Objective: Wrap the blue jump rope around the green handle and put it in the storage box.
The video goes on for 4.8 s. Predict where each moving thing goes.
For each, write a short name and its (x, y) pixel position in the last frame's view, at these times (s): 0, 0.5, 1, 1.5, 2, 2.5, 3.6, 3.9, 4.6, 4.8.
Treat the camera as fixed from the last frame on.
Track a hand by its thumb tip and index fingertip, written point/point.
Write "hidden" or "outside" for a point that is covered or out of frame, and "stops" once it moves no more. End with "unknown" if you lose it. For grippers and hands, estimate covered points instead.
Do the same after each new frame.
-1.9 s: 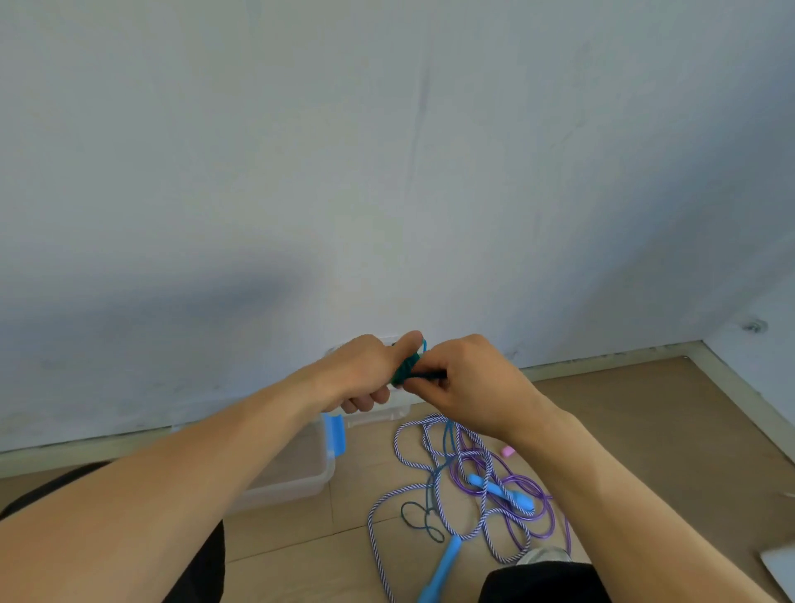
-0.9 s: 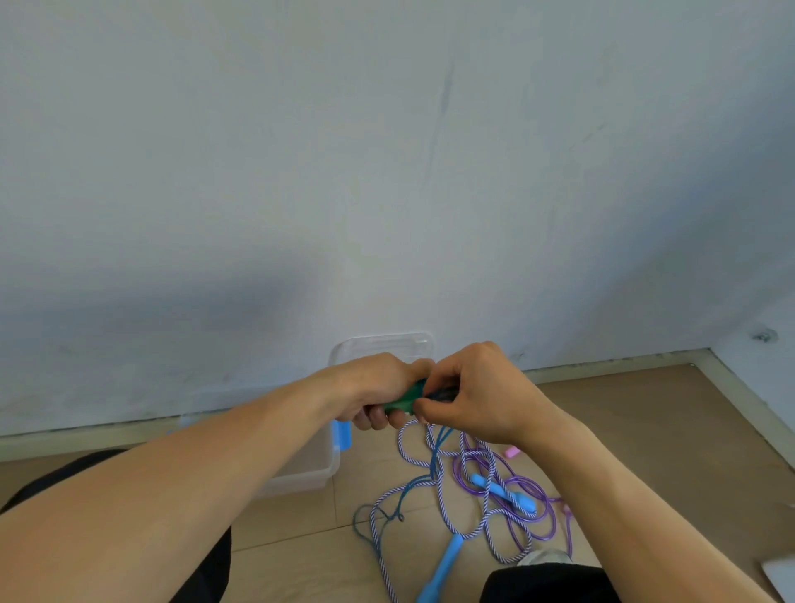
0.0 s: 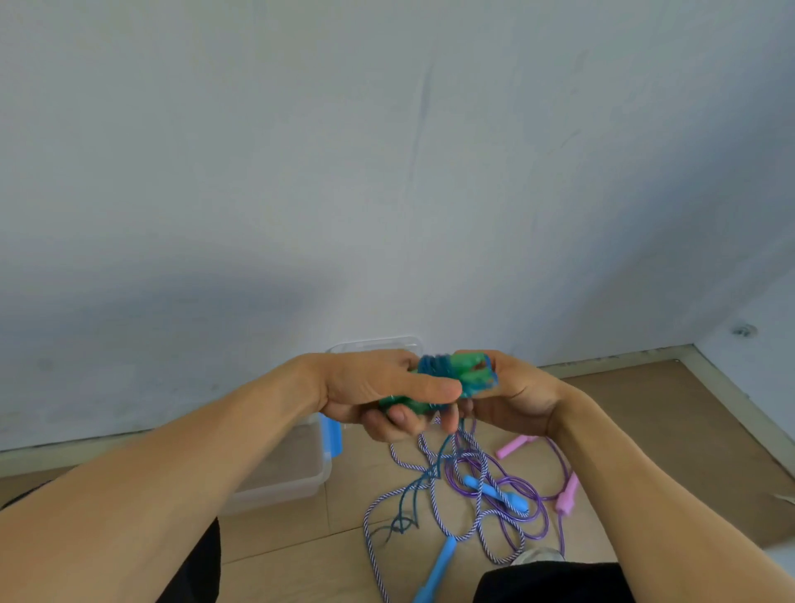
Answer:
blue jump rope with green handles: (437, 372) (409, 304) (387, 324) (393, 409) (424, 347) (419, 331) (420, 414) (420, 358) (398, 330) (399, 355)
left hand: (467, 394)/(447, 433) (427, 304)/(426, 308) (403, 338)/(393, 343) (409, 444)/(382, 432) (439, 384)/(435, 390) (425, 302)/(420, 335) (450, 407)/(446, 422) (443, 334)/(440, 370) (424, 333)/(399, 334) (424, 369)/(397, 364)
right hand: (450, 395)/(437, 384) (425, 351)/(413, 355) (422, 355)/(422, 365) (395, 403)/(398, 399) (434, 365)/(444, 386) (427, 338)/(422, 374) (430, 367)/(440, 390) (446, 349)/(443, 369) (429, 347)/(429, 378) (425, 361)/(430, 394)

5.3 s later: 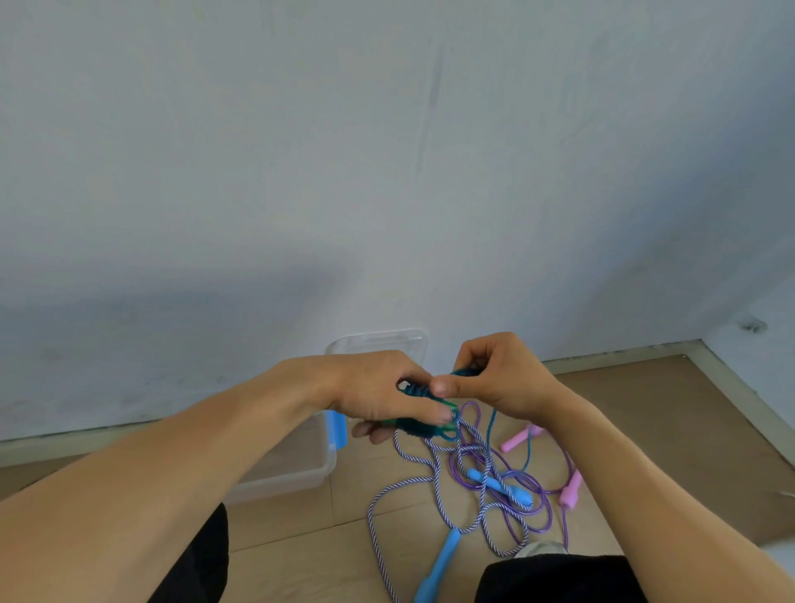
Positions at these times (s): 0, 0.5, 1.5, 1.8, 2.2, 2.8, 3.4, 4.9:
blue jump rope with green handles: (420, 420) (424, 344) (403, 407) (427, 405) (427, 361) (410, 325) (418, 340) (417, 325)
left hand: (454, 413)/(431, 418) (433, 315)/(435, 343) (436, 333)/(408, 417) (456, 342)/(434, 421) (447, 327)/(449, 375) (414, 289)/(436, 312) (434, 298)/(426, 323) (418, 293)/(431, 310)
right hand: (430, 388)/(462, 389) (447, 339)/(435, 348) (409, 400)/(427, 391) (437, 373)/(448, 367) (454, 345)/(444, 353) (449, 323)/(448, 308) (447, 323)/(448, 305) (473, 317)/(461, 307)

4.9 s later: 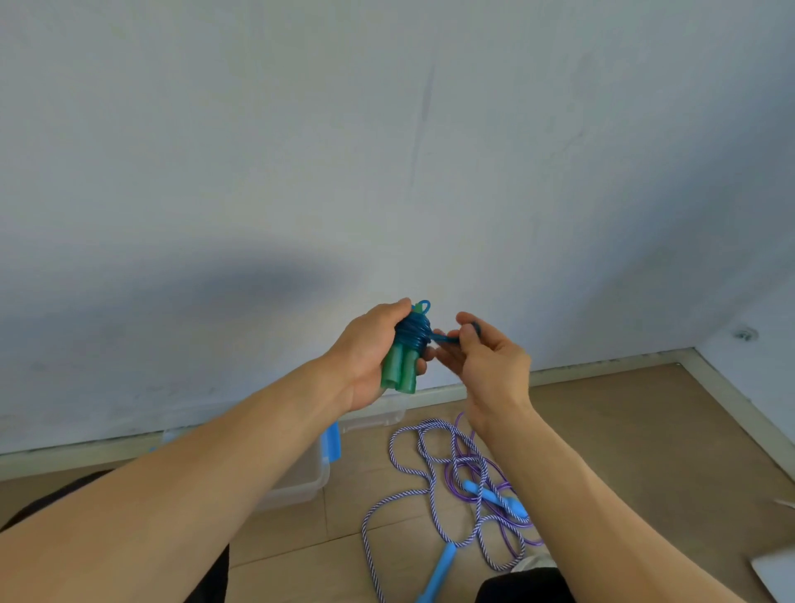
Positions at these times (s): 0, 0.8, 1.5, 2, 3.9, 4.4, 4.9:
blue jump rope with green handles: (410, 337) (413, 330) (413, 343) (403, 339) (301, 392) (218, 480) (211, 498)
left hand: (411, 305)/(424, 322) (408, 298)/(408, 310) (411, 310)/(411, 326) (415, 330)/(413, 341) (310, 406)/(299, 416) (168, 508)/(169, 471) (167, 497)/(169, 469)
right hand: (466, 329)/(454, 318) (436, 319)/(423, 302) (431, 337)/(427, 318) (421, 348)/(417, 333) (342, 366)/(340, 360) (245, 446)/(244, 445) (227, 478)/(223, 479)

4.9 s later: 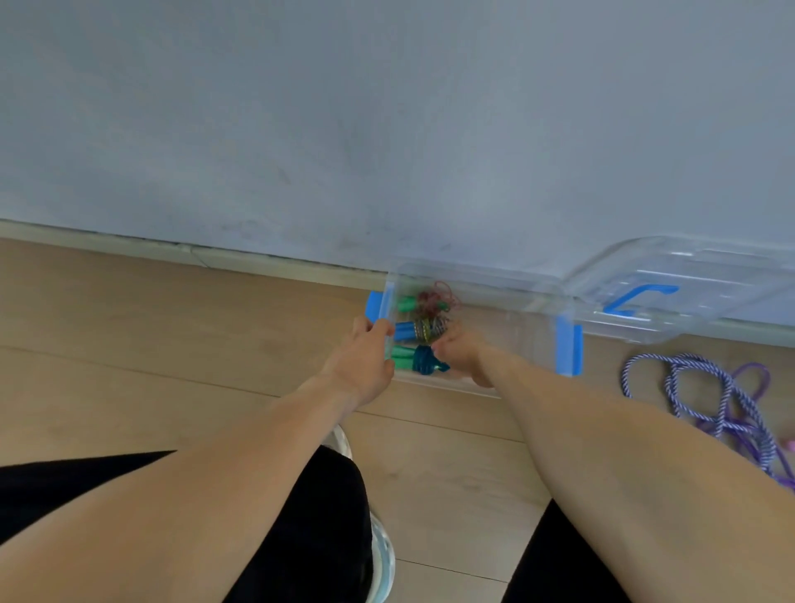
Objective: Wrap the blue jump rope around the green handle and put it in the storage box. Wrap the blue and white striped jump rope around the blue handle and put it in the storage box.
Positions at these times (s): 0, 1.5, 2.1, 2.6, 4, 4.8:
blue and white striped jump rope with blue handles: (708, 400) (670, 463) (673, 482) (597, 480) (532, 507) outside
left hand: (391, 357)/(392, 326) (642, 488)/(648, 499) (608, 516)/(596, 497) (534, 542)/(492, 532) (489, 459)/(483, 477) outside
right hand: (441, 350)/(434, 347) (648, 560)/(643, 540) (782, 552)/outside (649, 491)/(671, 499) (621, 503)/(616, 515) outside

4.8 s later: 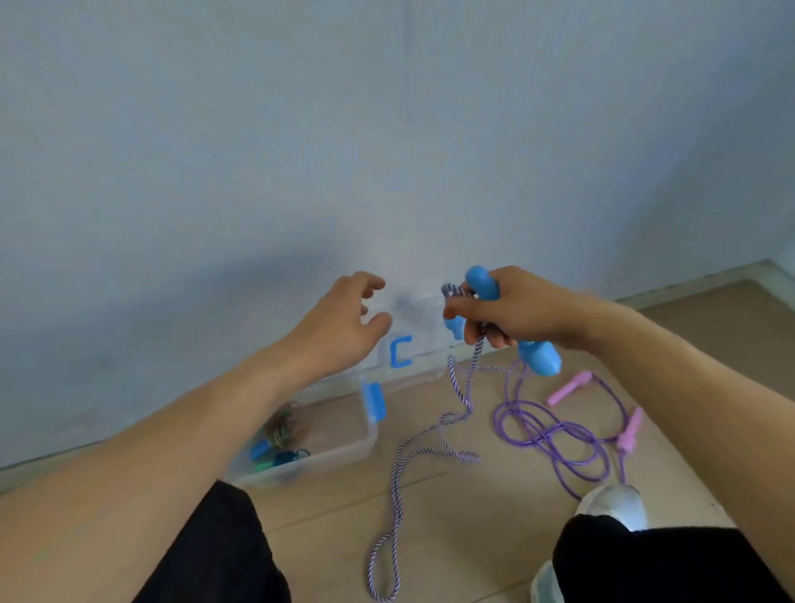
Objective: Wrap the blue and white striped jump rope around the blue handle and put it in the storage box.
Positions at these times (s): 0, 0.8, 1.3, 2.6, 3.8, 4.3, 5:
blue and white striped jump rope with blue handles: (478, 342) (460, 335) (491, 324) (412, 331) (402, 321) (407, 323) (434, 351)
left hand: (390, 313)/(381, 280) (414, 392)/(399, 411) (431, 371)/(415, 397) (430, 309)/(440, 326) (384, 321)/(380, 338) (374, 338)/(366, 345) (444, 364)/(432, 373)
right hand: (450, 307)/(453, 323) (505, 279)/(504, 293) (574, 254)/(571, 271) (468, 336)/(435, 318) (622, 331)/(609, 349) (672, 238)/(690, 240) (426, 297)/(434, 322)

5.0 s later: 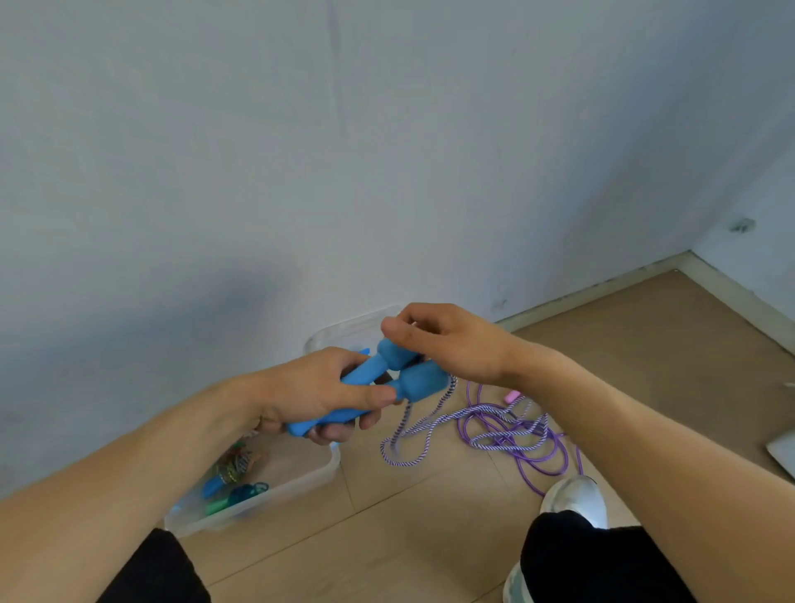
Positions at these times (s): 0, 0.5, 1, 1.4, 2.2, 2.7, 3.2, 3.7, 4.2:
blue and white striped jump rope with blue handles: (389, 379) (375, 381) (378, 373) (380, 380) (371, 303) (380, 351) (406, 454) (392, 337) (415, 345)
left hand: (400, 393)/(388, 402) (379, 372)/(394, 409) (397, 378)/(371, 423) (405, 412)/(377, 435) (381, 335)/(367, 363) (352, 381)/(334, 396) (383, 477)/(366, 462) (411, 386)/(359, 395) (427, 370)/(422, 411)
right hand: (377, 323)/(388, 346) (370, 337)/(395, 344) (376, 331)/(397, 335) (376, 341)/(397, 338) (419, 273)/(414, 291) (375, 371)/(389, 395) (380, 391)/(413, 385) (413, 332)/(388, 327) (408, 360)/(394, 341)

